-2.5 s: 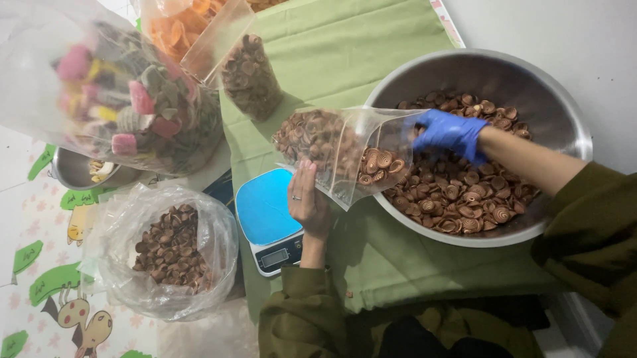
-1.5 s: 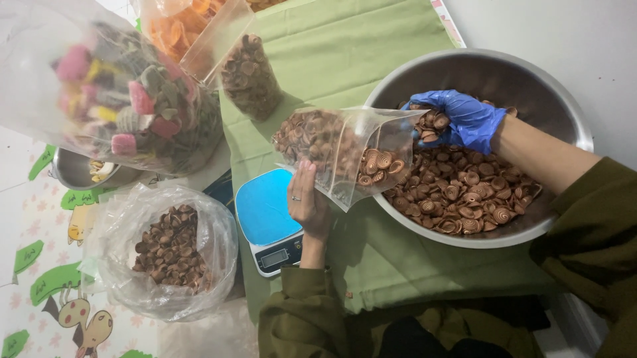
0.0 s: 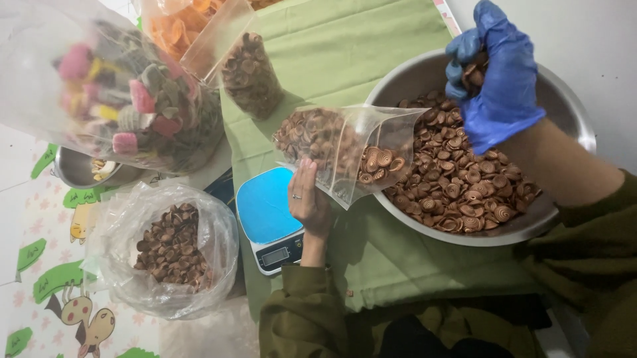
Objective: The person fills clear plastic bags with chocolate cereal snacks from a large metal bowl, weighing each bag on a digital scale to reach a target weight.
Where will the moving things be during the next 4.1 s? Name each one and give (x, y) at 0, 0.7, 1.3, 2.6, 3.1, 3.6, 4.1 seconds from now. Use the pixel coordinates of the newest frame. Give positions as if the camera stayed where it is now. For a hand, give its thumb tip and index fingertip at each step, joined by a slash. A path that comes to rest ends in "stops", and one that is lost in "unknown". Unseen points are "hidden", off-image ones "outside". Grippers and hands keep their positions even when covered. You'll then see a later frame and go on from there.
right hand: (479, 15)/(472, 52) (381, 128)/(383, 141) (372, 158)/(373, 155) (374, 161)/(375, 155) (372, 162)/(373, 156) (482, 46)/(463, 43) (414, 152)/(415, 108)

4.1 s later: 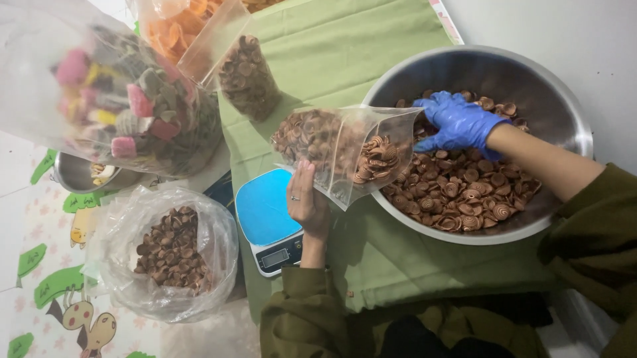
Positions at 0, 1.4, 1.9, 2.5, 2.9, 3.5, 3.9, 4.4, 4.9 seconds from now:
handful of chocolate snacks: hidden hidden (433, 114) (452, 113) (444, 113) hidden hidden hidden hidden
right hand: (413, 151)/(414, 108) (422, 179)/(402, 158) (419, 92)/(418, 97) (447, 65)/(443, 100) (482, 64)/(445, 81) (368, 163)/(373, 156) (371, 170)/(371, 162) (380, 173)/(368, 158) (380, 165)/(378, 154)

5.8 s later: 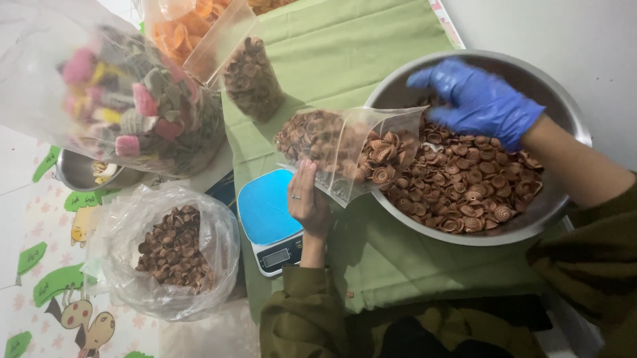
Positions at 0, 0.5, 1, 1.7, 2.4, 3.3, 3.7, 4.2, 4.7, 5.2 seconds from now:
clear zip bag of chocolate snacks: (345, 149) (312, 113) (331, 123) (342, 140) stops
handful of chocolate snacks: hidden hidden hidden hidden hidden (406, 134) (415, 138) (416, 135) (418, 130) (444, 100)
left hand: (306, 180)/(315, 166) (283, 144)/(279, 137) (315, 163)/(300, 146) (302, 174)/(313, 160) (304, 176)/(311, 161) (304, 176)/(311, 161) (303, 178)/(311, 161) (303, 177)/(311, 162) (303, 176)/(312, 162) (310, 174)/(311, 163)
right hand: (433, 106)/(417, 93) (364, 65)/(357, 72) (384, 83)/(368, 81) (402, 188)/(383, 139) (402, 194)/(382, 147) (390, 158)/(385, 143) (393, 132)/(401, 126) (391, 124)/(407, 124) (396, 110)/(397, 109) (440, 59)/(431, 85)

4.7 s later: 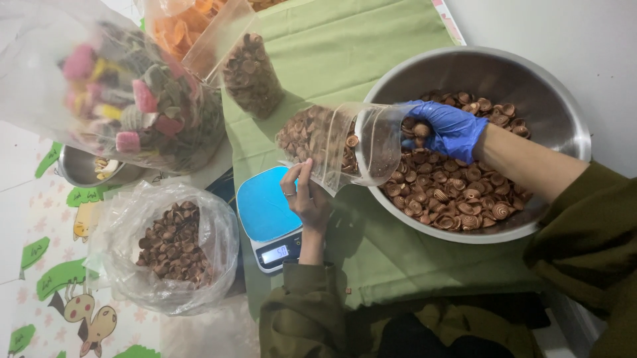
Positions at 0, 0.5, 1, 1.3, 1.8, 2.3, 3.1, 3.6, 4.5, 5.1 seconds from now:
handful of chocolate snacks: (417, 130) (443, 101) (413, 87) hidden hidden hidden hidden hidden hidden hidden
handful of chocolate snacks: hidden hidden hidden hidden hidden hidden hidden hidden (429, 118) (447, 106)
right hand: (395, 110)/(397, 110) (440, 60)/(431, 86) (441, 30)/(411, 71) (397, 86)/(391, 114) (353, 140)/(367, 137) (357, 142)/(363, 141) (417, 126)/(427, 95) (429, 156)/(425, 111) (423, 144)/(413, 128) (431, 78)/(423, 92)

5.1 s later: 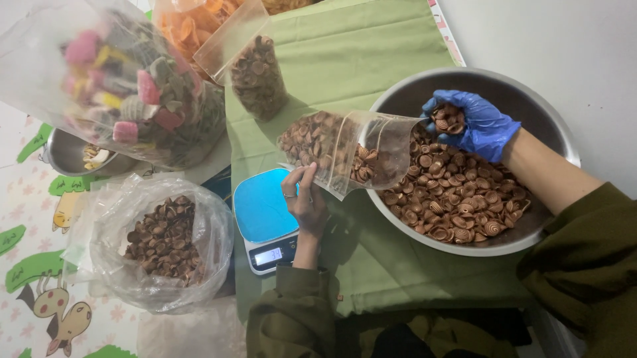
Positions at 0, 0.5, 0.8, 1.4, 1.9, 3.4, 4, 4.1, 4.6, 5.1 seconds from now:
handful of chocolate snacks: (448, 118) (463, 107) (456, 112) (413, 164) (404, 160) hidden hidden hidden hidden hidden
right hand: (434, 90)/(425, 103) (476, 61)/(469, 91) (507, 58)/(460, 95) (388, 138)/(384, 146) (378, 136)/(377, 144) (445, 101)/(437, 101) (436, 198)/(430, 146) (435, 197)/(428, 147) (438, 196)/(424, 157) (429, 175)/(418, 159)

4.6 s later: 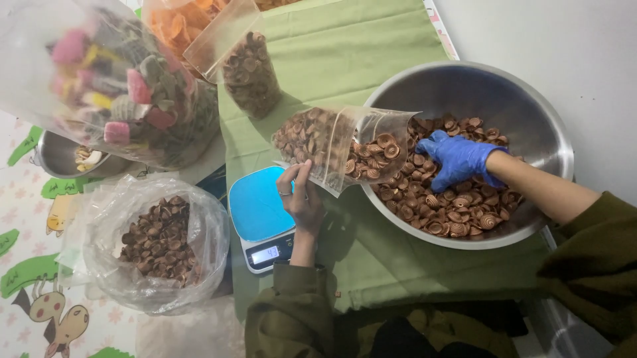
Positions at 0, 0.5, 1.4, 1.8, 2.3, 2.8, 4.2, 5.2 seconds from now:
handful of chocolate snacks: hidden (423, 147) (437, 140) (437, 139) (437, 139) (438, 140) (440, 142) (459, 89)
right hand: (433, 191)/(419, 152) (424, 170)/(413, 154) (423, 135)/(414, 128) (423, 131)/(416, 125) (420, 129)/(418, 126) (420, 128)/(418, 124) (423, 122)/(423, 124) (483, 39)/(466, 67)

